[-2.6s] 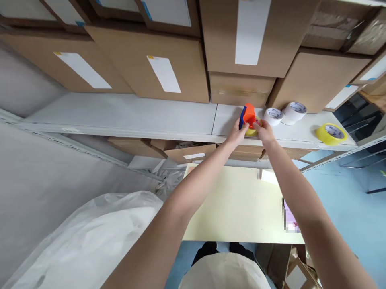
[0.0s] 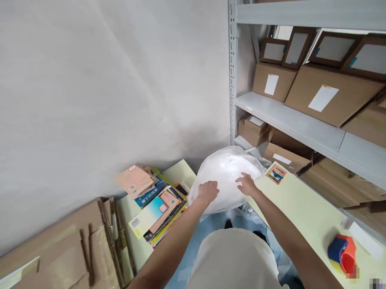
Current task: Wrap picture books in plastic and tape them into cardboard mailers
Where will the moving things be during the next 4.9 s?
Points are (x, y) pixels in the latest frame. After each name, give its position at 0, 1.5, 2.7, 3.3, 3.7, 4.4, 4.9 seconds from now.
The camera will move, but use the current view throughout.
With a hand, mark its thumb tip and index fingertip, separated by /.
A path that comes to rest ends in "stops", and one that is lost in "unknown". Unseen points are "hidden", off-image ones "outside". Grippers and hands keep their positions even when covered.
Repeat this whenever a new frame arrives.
small pink picture book: (276, 173) (276, 173) (276, 173) (276, 173) (276, 173) (275, 173) (286, 187)
translucent white wrapping sheet: (229, 175) (235, 173) (285, 209) (282, 209) (280, 210) stops
left hand: (216, 190)/(216, 187) (212, 125)/(208, 110) (274, 177)/(274, 170) (274, 215)/(270, 192) (271, 220)/(265, 195) (272, 172)/(270, 171) (283, 184)/(283, 185)
right hand: (239, 186)/(236, 182) (272, 161)/(271, 162) (313, 221)/(305, 214) (296, 227)/(303, 217) (294, 231)/(302, 219) (283, 179)/(282, 180) (292, 190)/(292, 189)

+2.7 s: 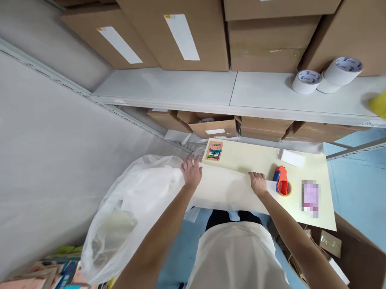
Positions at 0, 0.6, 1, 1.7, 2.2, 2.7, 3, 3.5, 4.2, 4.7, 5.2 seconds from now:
small pink picture book: (214, 151) (214, 151) (214, 151) (214, 152) (225, 161) (254, 189) (256, 191) (257, 191) (268, 193) (254, 189) (255, 189)
translucent white wrapping sheet: (226, 187) (233, 181) (231, 183) (230, 186) (230, 186) (230, 186) (230, 186) (231, 186) (237, 187) (240, 185) (241, 186)
left hand: (201, 166)/(199, 158) (227, 193)/(217, 173) (226, 199)/(214, 179) (209, 154)/(208, 154) (219, 163)/(222, 161) (245, 197)/(247, 186) (249, 200)/(251, 188) (248, 204)/(253, 192) (267, 203)/(267, 194) (246, 183)/(249, 191) (251, 192)/(249, 188)
right hand: (254, 178)/(248, 174) (248, 188)/(251, 175) (247, 192)/(251, 177) (218, 156)/(223, 155) (228, 163)/(231, 160) (259, 195)/(260, 193) (263, 196)/(263, 194) (260, 198)/(269, 191) (266, 199)/(270, 198) (251, 191)/(250, 189) (260, 197)/(262, 193)

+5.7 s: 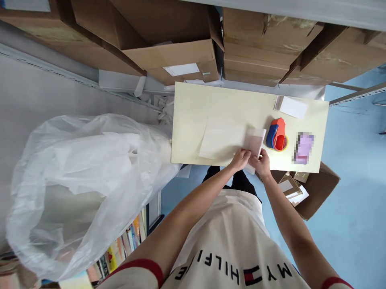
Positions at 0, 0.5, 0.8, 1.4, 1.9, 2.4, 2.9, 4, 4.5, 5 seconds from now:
small pink picture book: (255, 146) (239, 144) (241, 145) (228, 139) (223, 141) (195, 109) (189, 101) (191, 105) stops
translucent white wrapping sheet: (232, 142) (229, 144) (231, 146) (227, 140) (224, 143) (196, 111) (189, 103) (191, 106) stops
left hand: (251, 152)/(252, 154) (231, 144)/(231, 149) (236, 150)/(236, 149) (221, 144)/(225, 142) (215, 153)/(215, 150) (194, 125)/(192, 122) (189, 118)/(186, 114) (179, 185)/(179, 176) (141, 277)/(140, 261) outside
right hand: (252, 155)/(254, 150) (242, 154)/(247, 149) (246, 153)/(249, 148) (222, 156)/(227, 144) (229, 159)/(231, 151) (201, 132)/(205, 123) (195, 128)/(197, 117) (202, 161)/(201, 156) (144, 254)/(151, 239) outside

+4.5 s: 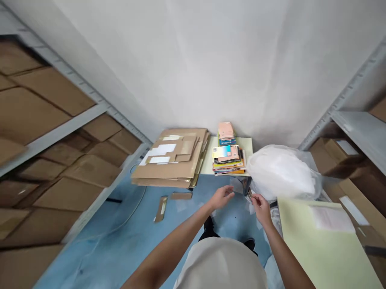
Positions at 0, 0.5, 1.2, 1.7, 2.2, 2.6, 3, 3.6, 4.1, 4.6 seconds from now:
small cardboard mailer box with white labels: (172, 149) (172, 149) (177, 157) (176, 156) (187, 165) (210, 185) (261, 236) (326, 267) (338, 275) (340, 283)
left hand: (235, 195)/(235, 190) (175, 174)/(176, 169) (175, 164)/(170, 158) (167, 161)/(158, 159) (150, 151)/(157, 153) (191, 155)/(192, 160) (251, 196)/(248, 197) (327, 237)/(318, 216) (338, 241)/(338, 235) (346, 245)/(342, 247)
right hand: (252, 198)/(251, 197) (187, 176)/(189, 175) (183, 156)/(188, 151) (183, 151)/(185, 152) (192, 168)/(198, 168) (221, 202)/(230, 198) outside outside outside outside

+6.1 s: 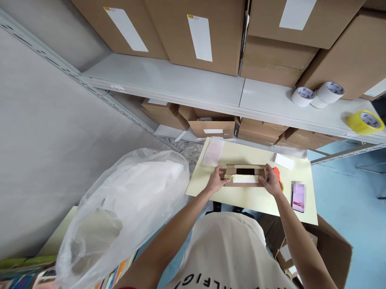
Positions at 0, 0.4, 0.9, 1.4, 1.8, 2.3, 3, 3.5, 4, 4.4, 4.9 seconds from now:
orange and blue tape dispenser: (277, 176) (277, 176) (273, 178) (256, 175) (256, 180) (255, 180) (256, 183) (256, 184) (256, 184) (278, 188) (282, 192)
small cardboard mailer box with white labels: (244, 175) (243, 179) (242, 178) (240, 183) (237, 186) (237, 185) (240, 183) (241, 184) (242, 186) (243, 182) (237, 181)
left hand: (229, 180)/(222, 167) (228, 178)/(228, 167) (236, 189)/(240, 173) (237, 193)/(242, 177) (239, 173)/(239, 171) (240, 168)/(241, 174) (222, 173)/(221, 176) unknown
right hand: (259, 177)/(265, 164) (258, 188)/(258, 177) (268, 184)/(273, 179) (265, 168)/(264, 171) (260, 173)/(260, 177) (262, 175)/(261, 178) (261, 179)/(261, 180) (261, 179)/(260, 181) (263, 180)/(260, 181) (282, 186)/(279, 188) (279, 189)/(285, 195)

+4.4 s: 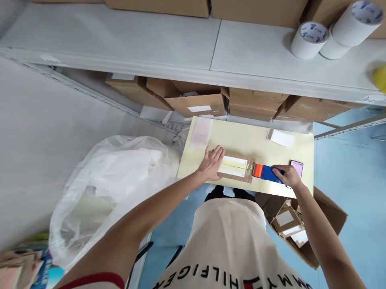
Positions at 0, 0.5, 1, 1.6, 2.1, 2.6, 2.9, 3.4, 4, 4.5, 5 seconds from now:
orange and blue tape dispenser: (268, 173) (272, 176) (268, 169) (268, 165) (269, 170) stops
small cardboard mailer box with white labels: (231, 166) (224, 165) (224, 164) (227, 166) (230, 168) (232, 163) (232, 163) (230, 167) (234, 175) (236, 165) (237, 155)
left hand: (225, 178)/(229, 152) (248, 184)/(251, 161) (251, 186)/(255, 171) (211, 170)/(206, 154) (214, 163)/(212, 152) unknown
right hand: (273, 170)/(270, 171) (271, 173)/(278, 178) (267, 168)/(273, 172) (265, 175)/(271, 166) (251, 164)/(254, 159) (249, 178)/(255, 166) (245, 181)/(256, 163) (250, 172)/(252, 169) (248, 188)/(246, 176) (240, 179)/(248, 150) (240, 173)/(262, 155)

